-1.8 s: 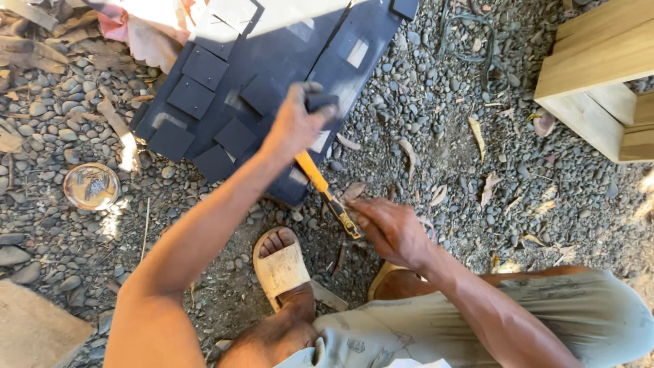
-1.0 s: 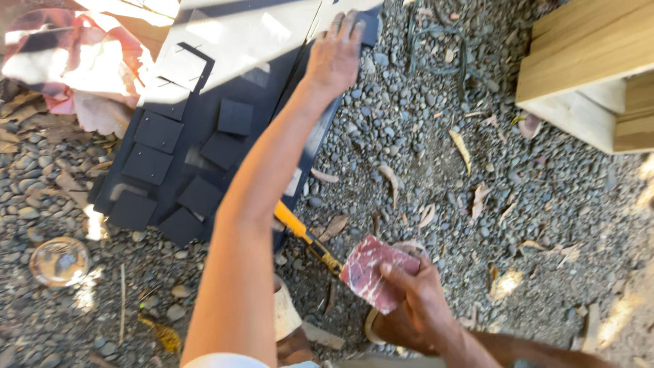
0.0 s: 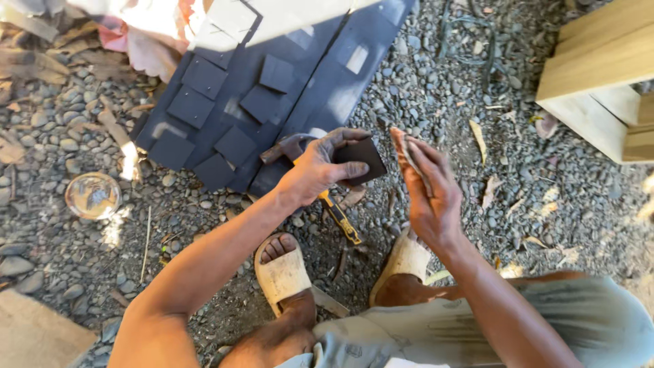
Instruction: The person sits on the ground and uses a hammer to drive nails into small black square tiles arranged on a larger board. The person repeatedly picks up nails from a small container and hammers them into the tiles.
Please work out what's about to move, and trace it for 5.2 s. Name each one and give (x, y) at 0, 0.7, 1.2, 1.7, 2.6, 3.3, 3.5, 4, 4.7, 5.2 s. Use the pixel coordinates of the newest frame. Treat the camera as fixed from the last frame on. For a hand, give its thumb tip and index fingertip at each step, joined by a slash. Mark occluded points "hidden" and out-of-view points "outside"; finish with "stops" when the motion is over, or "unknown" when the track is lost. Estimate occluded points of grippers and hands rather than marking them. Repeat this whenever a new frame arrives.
red sandpaper piece: (407, 153) (398, 172) (387, 165) (374, 185) (393, 177) (402, 156) (394, 152) (397, 154) (395, 152) (389, 155)
black square tile: (360, 162) (355, 154) (361, 154) (364, 139) (362, 153) (367, 152) (373, 160) (372, 153) (371, 157) (365, 152)
left hand: (364, 166)/(368, 135) (366, 157)/(363, 135) (370, 149)/(352, 120) (377, 141)/(355, 119) (372, 156)/(373, 137) (373, 158)/(378, 136) (378, 167)/(384, 146) (377, 155)/(377, 138) (379, 162)/(382, 146) (373, 157)/(373, 139)
right hand: (411, 168)/(410, 147) (406, 186)/(399, 162) (397, 188)/(390, 163) (387, 198)/(382, 173) (404, 190)/(396, 167) (421, 174)/(414, 148) (402, 180)/(398, 152) (404, 183)/(401, 154) (406, 176)/(400, 149) (394, 184)/(389, 159)

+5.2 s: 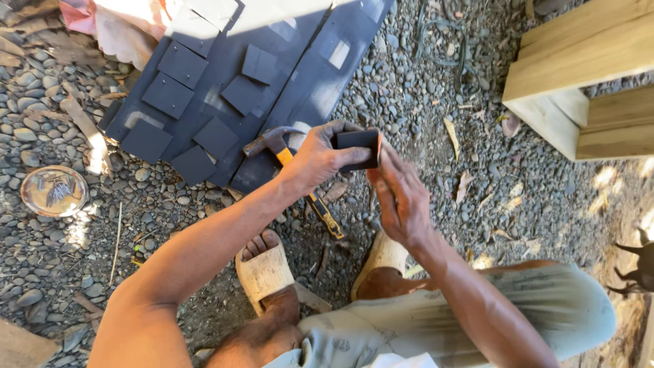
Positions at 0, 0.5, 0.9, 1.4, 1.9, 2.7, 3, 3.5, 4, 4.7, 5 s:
red sandpaper piece: (380, 153) (392, 157) (378, 170) (391, 158) (384, 147) (382, 149) (378, 161) (384, 148) (396, 157) (363, 145) (342, 208)
black square tile: (358, 149) (357, 148) (349, 143) (364, 140) (366, 154) (359, 160) (359, 159) (360, 155) (354, 151) (343, 156) (348, 152)
left hand: (365, 155)/(364, 137) (366, 160)/(367, 140) (359, 148)/(360, 131) (366, 147)/(377, 122) (355, 130)/(385, 124) (355, 132)/(380, 130) (350, 138)/(370, 132) (341, 129)/(366, 135) (349, 131)/(364, 127) (342, 124)/(375, 122) (334, 110)/(371, 113)
right hand: (384, 182)/(380, 157) (411, 173)/(403, 149) (392, 186)/(384, 168) (397, 180)/(396, 158) (379, 181)/(381, 158) (370, 181)/(371, 162) (379, 189)/(377, 172) (384, 175)/(383, 158) (409, 168)/(410, 149) (355, 187)/(354, 160) (369, 226)/(355, 204)

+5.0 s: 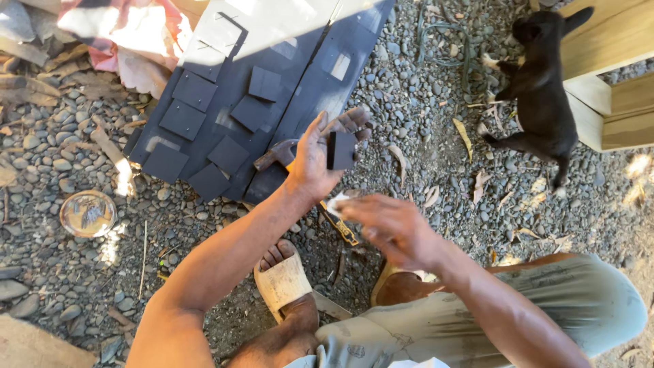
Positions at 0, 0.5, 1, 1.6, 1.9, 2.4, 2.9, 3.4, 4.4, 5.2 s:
red sandpaper piece: (339, 206) (356, 165) (367, 150) (329, 251) (382, 138) (371, 159) (368, 186) (370, 110) (249, 183) (297, 230)
black square tile: (341, 150) (349, 149) (343, 145) (340, 157) (343, 159) (340, 162) (298, 154) (266, 199) (265, 206) (256, 202)
left hand: (323, 111)/(361, 110) (326, 111)/(369, 114) (326, 115)/(375, 124) (322, 111)/(366, 123) (316, 115)/(368, 124) (310, 115)/(363, 130) (271, 113)/(310, 131) (221, 185)/(267, 176) (248, 196)/(257, 190) (250, 199)/(251, 189)
right hand: (368, 221)/(352, 201) (345, 213)/(337, 188) (352, 197)/(345, 172) (357, 238)/(338, 219) (378, 180)/(371, 157) (378, 195)/(365, 178) (389, 176)/(384, 165) (395, 104)/(392, 96) (275, 206)/(248, 198) (328, 238)/(299, 232)

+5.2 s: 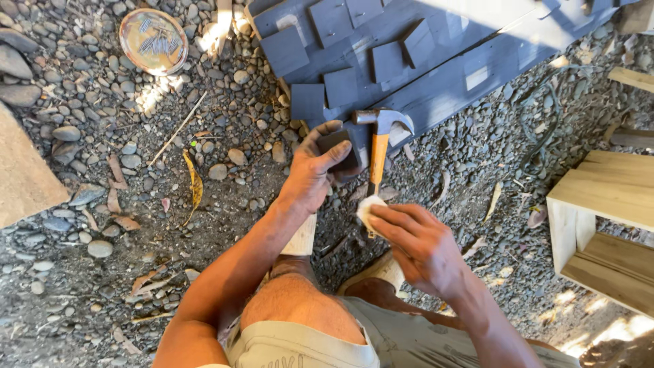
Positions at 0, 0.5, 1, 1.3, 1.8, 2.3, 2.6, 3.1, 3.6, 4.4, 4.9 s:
orange-handled claw hammer: (379, 158) (379, 158) (379, 158) (379, 158) (379, 158) (379, 158) (379, 158) (379, 158) (379, 158) (396, 158) (478, 229)
red sandpaper piece: (371, 212) (413, 195) (424, 173) (419, 169) (420, 187) (420, 174) (391, 217) (416, 185) (462, 167) (465, 71) (465, 71)
black square tile: (339, 151) (353, 167) (374, 177) (376, 180) (363, 177) (375, 190) (361, 175) (375, 189) (347, 149) (354, 142) (354, 142)
left hand: (342, 147)/(339, 133) (355, 158)/(352, 150) (373, 170)/(374, 162) (378, 175)/(373, 163) (370, 170)/(363, 161) (380, 183)/(375, 171) (365, 169)/(359, 157) (376, 181)/(375, 168) (349, 159)/(345, 134) (296, 124)/(285, 106) (277, 130)/(273, 120)
right hand: (395, 238)/(376, 217) (413, 207)/(412, 184) (409, 201)/(414, 178) (404, 200)/(407, 175) (413, 216)/(409, 193) (405, 208)/(406, 182) (401, 245)/(382, 222) (405, 223)/(399, 200) (477, 172)/(484, 158) (378, 187)/(388, 187) (434, 234)/(434, 232)

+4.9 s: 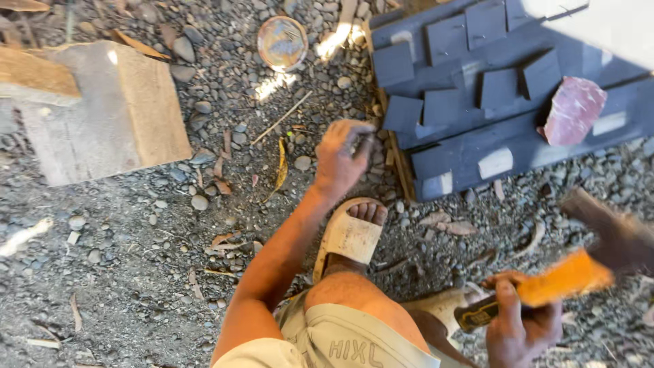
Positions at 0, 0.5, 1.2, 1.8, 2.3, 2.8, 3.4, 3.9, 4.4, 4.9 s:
orange-handled claw hammer: (562, 278) (507, 276) (509, 266) (503, 264) (512, 262) (510, 269) (486, 250) (490, 253) (489, 245) (481, 235)
black square tile: (403, 114) (403, 114) (416, 117) (487, 156) (500, 162) stops
black square tile: (442, 107) (442, 107) (442, 107) (442, 107) (473, 118) (492, 131) stops
black square tile: (393, 64) (393, 64) (393, 64) (393, 64) (393, 64) (393, 64) (393, 64) (393, 64) (393, 64) (403, 88)
small metal nail: hidden hidden hidden hidden hidden hidden hidden hidden (361, 59) (383, 86)
left hand: (367, 137)/(366, 127) (323, 71)/(314, 55) (414, 142)/(424, 107) (484, 182)/(496, 146) (465, 143)/(475, 115) (384, 121)/(383, 108) (291, 45)/(281, 41) (280, 48)/(274, 42) (358, 64)/(355, 61) (387, 85)/(381, 82)
right hand: (506, 276)/(507, 275) (471, 262)/(485, 253) (460, 256)/(458, 262) (456, 257)/(453, 268) (458, 256)/(454, 270) (463, 256)/(462, 256) (453, 248)/(457, 251) (455, 248)/(456, 255) (455, 245)/(462, 244) (456, 251)/(452, 250)

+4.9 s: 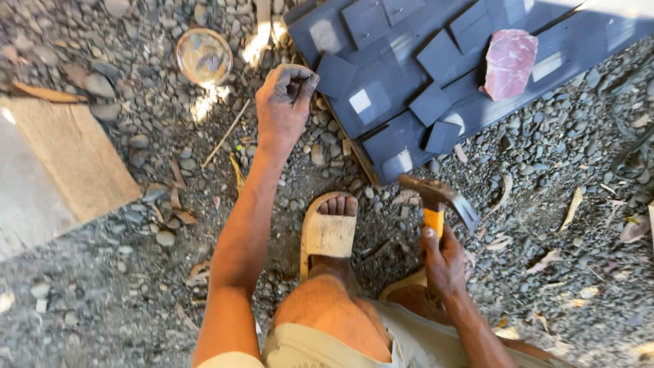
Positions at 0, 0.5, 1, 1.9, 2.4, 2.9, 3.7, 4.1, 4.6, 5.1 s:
orange-handled claw hammer: (434, 218) (431, 198) (415, 202) (410, 201) (411, 198) (421, 181) (386, 148) (385, 152) (395, 147) (386, 146)
black square tile: (334, 76) (346, 83) (347, 107) (350, 105) (352, 106) (354, 109) (352, 113) stops
small metal nail: (315, 77) (334, 83) (353, 89) (358, 86) (360, 91) (362, 95) (355, 94) stops
left hand: (319, 75)/(311, 73) (346, 77)/(338, 70) (353, 95)/(350, 88) (362, 90)/(357, 85) (361, 96)/(355, 89) (359, 104)/(358, 94) (357, 103)/(355, 95) stops
right hand: (429, 227)/(426, 225) (421, 229)/(421, 224) (410, 232)/(418, 230) (407, 229)/(416, 225) (408, 228)/(417, 225) (413, 209)/(423, 196) (386, 181)/(402, 157) (388, 184)/(401, 161) (390, 179)/(407, 154) (387, 180)/(402, 158)

